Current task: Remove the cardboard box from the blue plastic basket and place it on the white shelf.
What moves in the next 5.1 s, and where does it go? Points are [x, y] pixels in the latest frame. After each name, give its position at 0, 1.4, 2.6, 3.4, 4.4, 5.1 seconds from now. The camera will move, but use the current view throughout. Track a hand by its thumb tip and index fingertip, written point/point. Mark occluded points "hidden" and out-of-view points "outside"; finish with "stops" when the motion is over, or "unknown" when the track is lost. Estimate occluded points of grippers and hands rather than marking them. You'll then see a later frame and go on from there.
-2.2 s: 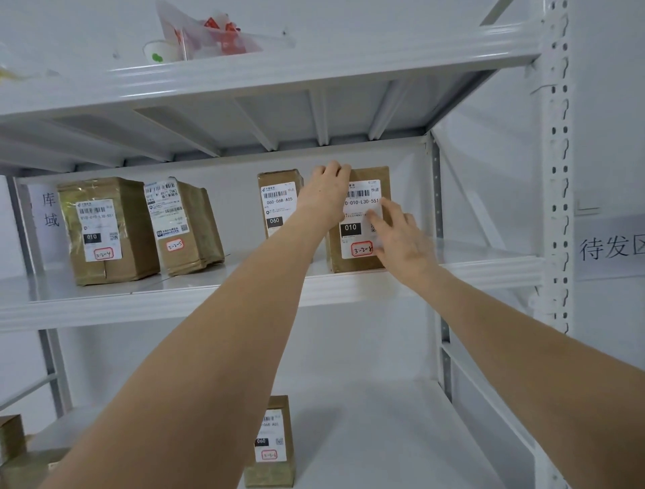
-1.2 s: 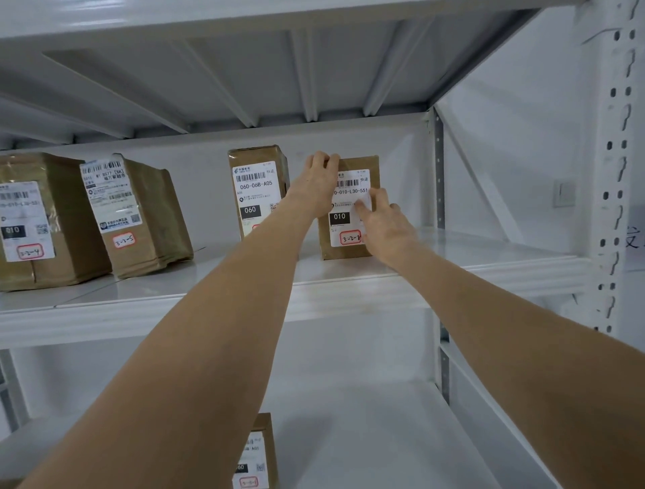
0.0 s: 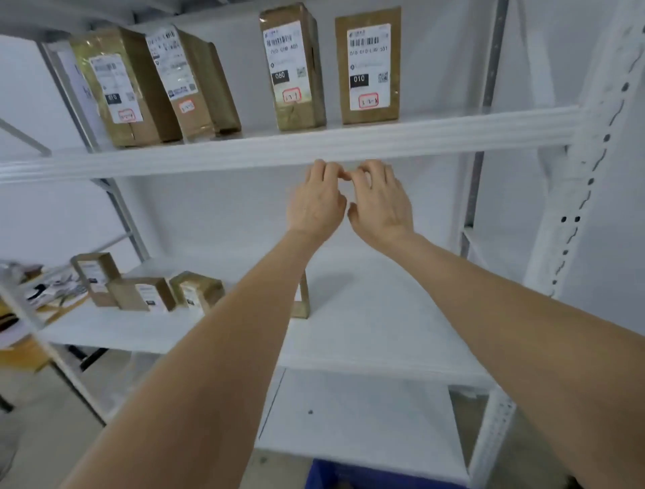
thin cardboard box labeled 010 (3-2-10): hidden outside [376, 454] [360, 298] [376, 210] [374, 96]
left hand: [331, 191]/[338, 173] outside [385, 454]/[377, 471] [337, 313]/[348, 303] [359, 221]/[352, 210] [356, 86]/[343, 76]
right hand: [355, 203]/[348, 172] outside [378, 485]/[387, 470] [366, 302]/[366, 303] [388, 213]/[392, 205] [387, 102]/[390, 94]

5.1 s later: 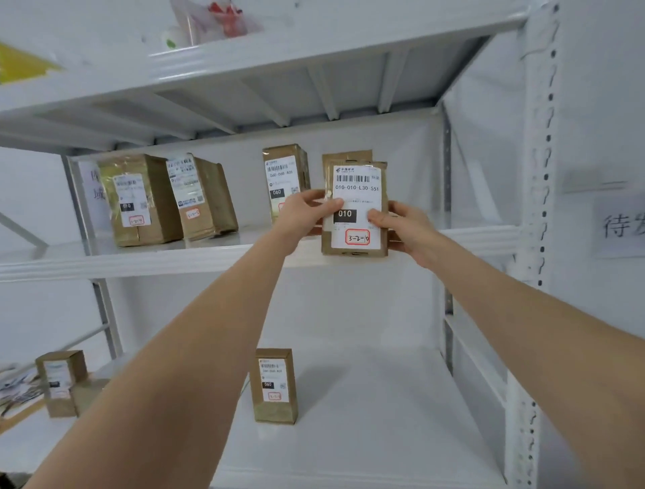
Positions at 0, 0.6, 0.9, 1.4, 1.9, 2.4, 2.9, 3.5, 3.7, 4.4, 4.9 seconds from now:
thin cardboard box labeled 010 (3-2-10): [356, 209] [435, 172] [448, 184] [449, 186] [448, 184] [439, 187] [434, 187] [434, 186] [433, 186] [438, 182] [438, 182]
left hand: [342, 202]/[331, 193] [413, 173]/[408, 160] [429, 186]/[421, 173] [445, 170]/[444, 111] [441, 180]/[452, 131] [429, 183]/[440, 140] [424, 183]/[435, 144] [424, 167]/[429, 139] [423, 168]/[428, 139] [386, 184]/[388, 152] [355, 343]/[357, 315]
right hand: [367, 214]/[369, 206] [454, 173]/[455, 161] [468, 186]/[470, 174] [463, 197]/[482, 162] [465, 202]/[474, 162] [461, 199]/[460, 177] [449, 201]/[451, 179] [452, 201]/[461, 174] [451, 202]/[460, 174] [416, 199]/[415, 166] [378, 346]/[370, 324]

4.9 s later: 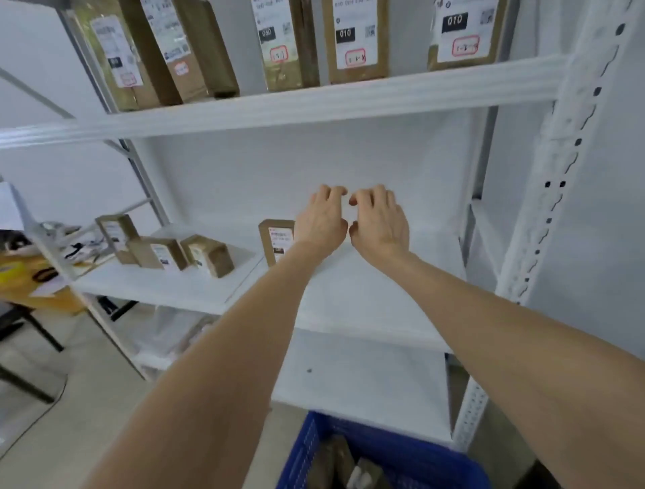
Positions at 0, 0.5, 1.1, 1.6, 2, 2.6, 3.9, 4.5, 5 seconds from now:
squat taped cardboard box labeled 010 (3-2-3): [368, 476] [368, 476] [368, 476] [366, 488] [363, 477] [334, 399] [276, 302] [272, 282] [282, 281]
left hand: [336, 218]/[342, 191] [343, 394]/[350, 375] [356, 486]/[351, 474] outside [350, 473]/[351, 484] [326, 407]/[316, 399] [289, 297]/[292, 304] [294, 274]/[295, 280] [292, 271]/[299, 265]
right hand: [358, 221]/[354, 199] [385, 412]/[380, 387] outside/[392, 479] outside [384, 468]/outside [359, 405]/[360, 415] [327, 295]/[328, 302] [307, 283]/[312, 290] [320, 294]/[322, 292]

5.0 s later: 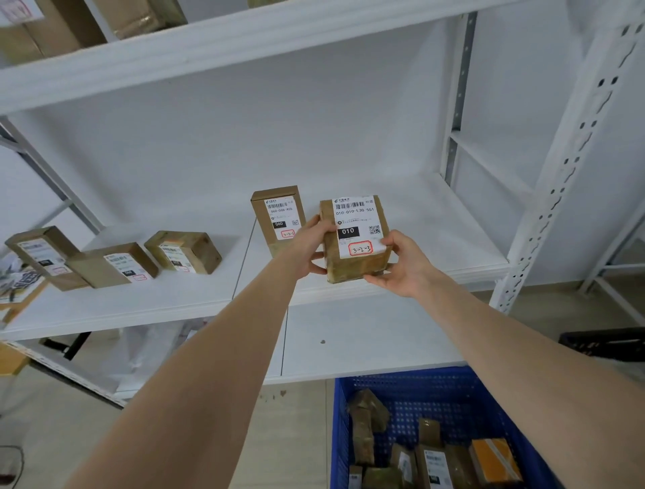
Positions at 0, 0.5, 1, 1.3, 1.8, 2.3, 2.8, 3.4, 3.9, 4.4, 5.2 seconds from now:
squat taped cardboard box labeled 010 (3-2-3): [355, 237] [351, 202] [274, 160] [175, 184] outside outside outside outside outside outside outside
left hand: [336, 228]/[335, 220] [331, 190]/[333, 188] [241, 134]/[230, 125] [136, 161]/[137, 140] outside outside outside outside outside outside outside
right hand: [377, 245]/[372, 243] [369, 184]/[367, 205] [286, 161]/[305, 170] [201, 206]/[205, 203] [42, 162]/[57, 163] outside outside outside outside outside outside

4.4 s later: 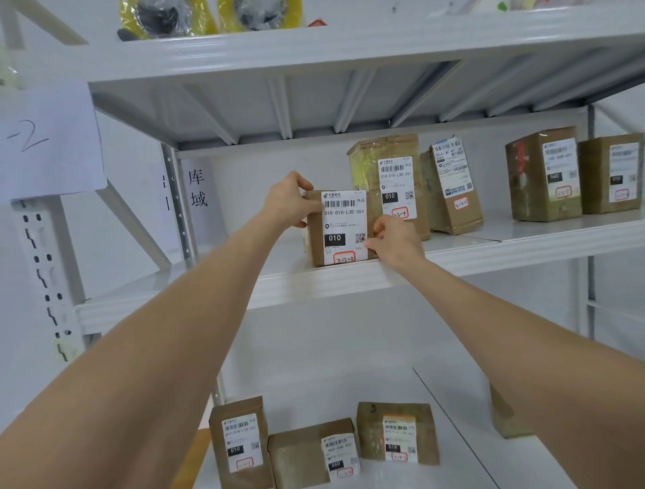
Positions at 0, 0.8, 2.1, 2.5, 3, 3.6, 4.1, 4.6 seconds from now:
squat taped cardboard box labeled 010 (3-2-3): [343, 228] [337, 228] [330, 226] stops
left hand: [321, 204]/[309, 189] [326, 229]/[322, 186] [316, 224]/[314, 193] [315, 228]/[316, 192] [335, 219]/[337, 195] [600, 457]/[584, 420] outside outside
right hand: [366, 241]/[373, 236] [355, 237]/[355, 191] [354, 226]/[344, 196] [355, 231]/[345, 193] [370, 227]/[368, 198] outside/[631, 444] outside outside

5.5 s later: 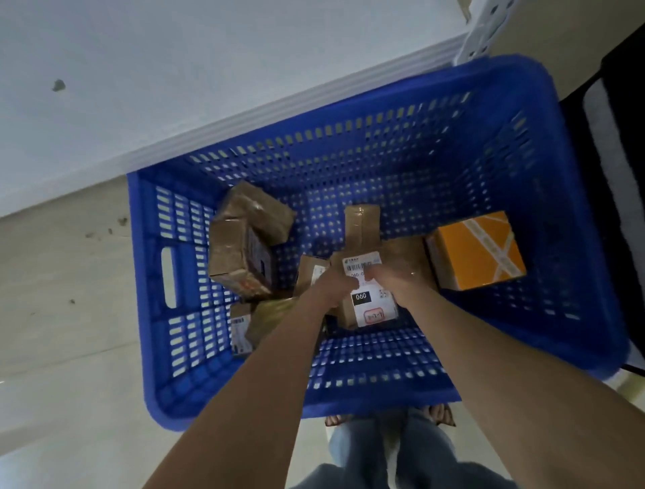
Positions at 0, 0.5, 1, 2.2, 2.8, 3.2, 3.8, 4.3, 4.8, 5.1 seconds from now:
cardboard box labeled 060 (3-2-9): [364, 289] [316, 173] hidden hidden hidden hidden hidden hidden hidden hidden
left hand: [353, 284]/[354, 277] [279, 167]/[268, 156] unknown
right hand: [363, 279]/[365, 273] [335, 133]/[346, 142] unknown

